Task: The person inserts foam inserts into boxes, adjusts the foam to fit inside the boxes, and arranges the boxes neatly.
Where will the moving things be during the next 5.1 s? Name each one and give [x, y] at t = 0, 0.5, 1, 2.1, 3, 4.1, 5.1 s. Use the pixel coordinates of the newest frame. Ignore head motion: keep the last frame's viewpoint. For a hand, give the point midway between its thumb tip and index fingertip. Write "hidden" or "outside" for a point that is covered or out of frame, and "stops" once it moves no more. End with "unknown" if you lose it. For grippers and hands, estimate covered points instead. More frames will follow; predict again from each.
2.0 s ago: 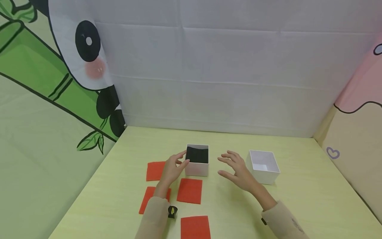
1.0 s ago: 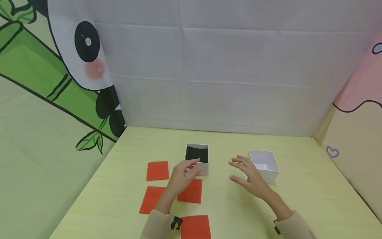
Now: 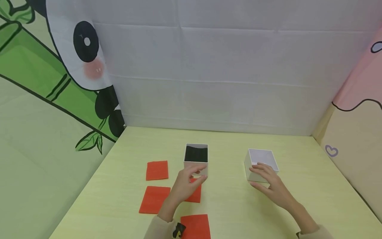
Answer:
left hand: [202, 170] [203, 175] [201, 177] [197, 180] [194, 201] [198, 228] [193, 225]
right hand: [244, 176] [258, 170] [265, 164] [268, 158] stops

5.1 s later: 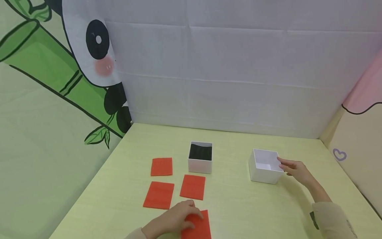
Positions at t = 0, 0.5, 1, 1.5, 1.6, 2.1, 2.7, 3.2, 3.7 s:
red foam square: [196, 226] [200, 222] [209, 211] [222, 200] [224, 198] [232, 187] [240, 176] [245, 169] [249, 164]
left hand: [194, 223] [195, 216] [200, 202] [210, 191] [212, 189] [218, 182] [226, 170] [230, 164] [235, 158]

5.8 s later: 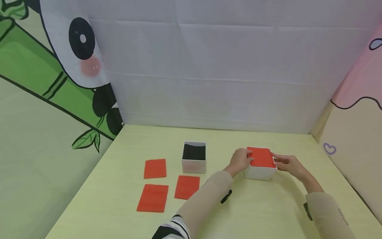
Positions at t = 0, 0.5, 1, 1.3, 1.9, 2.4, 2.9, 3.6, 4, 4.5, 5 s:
left hand: [247, 155] [252, 151] [253, 161] [262, 158] [261, 160] [260, 158] [256, 163] [237, 168] [223, 170] [203, 173] [192, 178]
right hand: [266, 158] [266, 153] [266, 153] [266, 151] stops

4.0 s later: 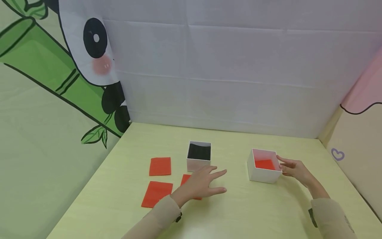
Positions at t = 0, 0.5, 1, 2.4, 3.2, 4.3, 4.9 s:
red foam square: [189, 183] [189, 183] [189, 183] [194, 187] [199, 187] [224, 177] [238, 172]
left hand: [220, 179] [199, 180] [189, 184] [190, 187] [195, 182] [217, 171] [227, 165]

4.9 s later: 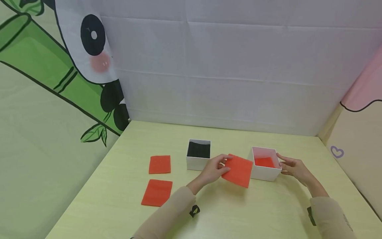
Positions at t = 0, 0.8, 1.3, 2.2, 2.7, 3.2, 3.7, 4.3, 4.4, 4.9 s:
red foam square: [238, 171] [255, 158] [261, 157] [266, 157] [267, 161] [267, 161] [265, 159] stops
left hand: [226, 163] [241, 151] [248, 150] [252, 153] [254, 154] [261, 167] [259, 164] [258, 161] [257, 162] [251, 164]

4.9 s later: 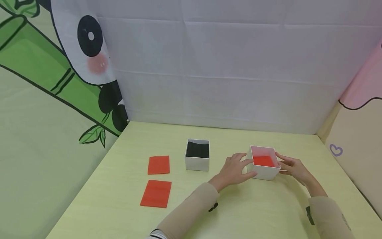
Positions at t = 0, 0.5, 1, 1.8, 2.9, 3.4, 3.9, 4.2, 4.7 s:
left hand: [249, 166] [243, 172] [234, 175] [215, 176] [180, 181] [167, 182] [156, 185] [152, 189] [152, 191]

